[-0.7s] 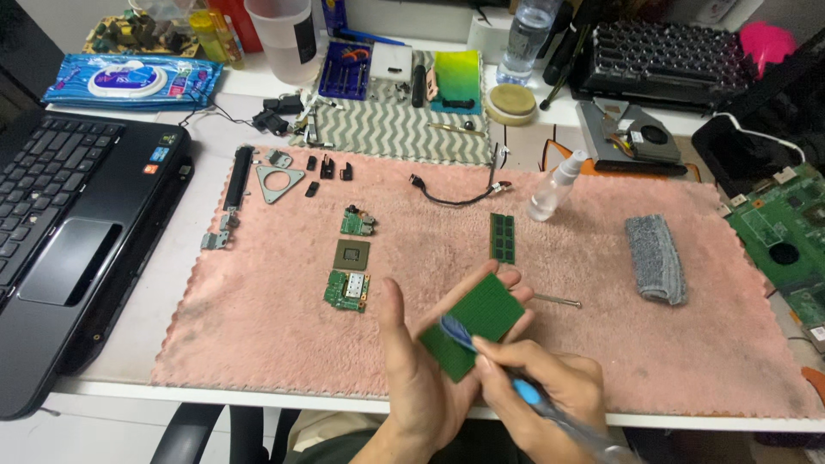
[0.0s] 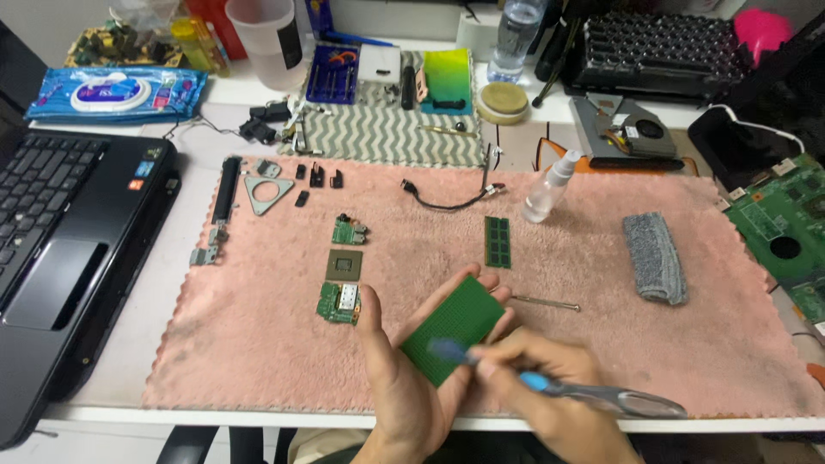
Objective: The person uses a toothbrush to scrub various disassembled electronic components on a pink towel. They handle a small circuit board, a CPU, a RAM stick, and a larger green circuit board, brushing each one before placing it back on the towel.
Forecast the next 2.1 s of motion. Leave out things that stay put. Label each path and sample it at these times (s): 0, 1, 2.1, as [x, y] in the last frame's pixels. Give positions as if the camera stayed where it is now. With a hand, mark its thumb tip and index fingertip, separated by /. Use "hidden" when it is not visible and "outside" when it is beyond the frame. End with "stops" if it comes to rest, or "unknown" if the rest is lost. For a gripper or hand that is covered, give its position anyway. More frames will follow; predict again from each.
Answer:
blue and gray toothbrush: [557, 387] [564, 376] [588, 395]
left hand: [363, 292]/[477, 274] [369, 294]/[477, 277] [359, 296]/[459, 273]
right hand: [480, 370]/[470, 365] [494, 352]/[486, 350] [497, 371]/[494, 368]

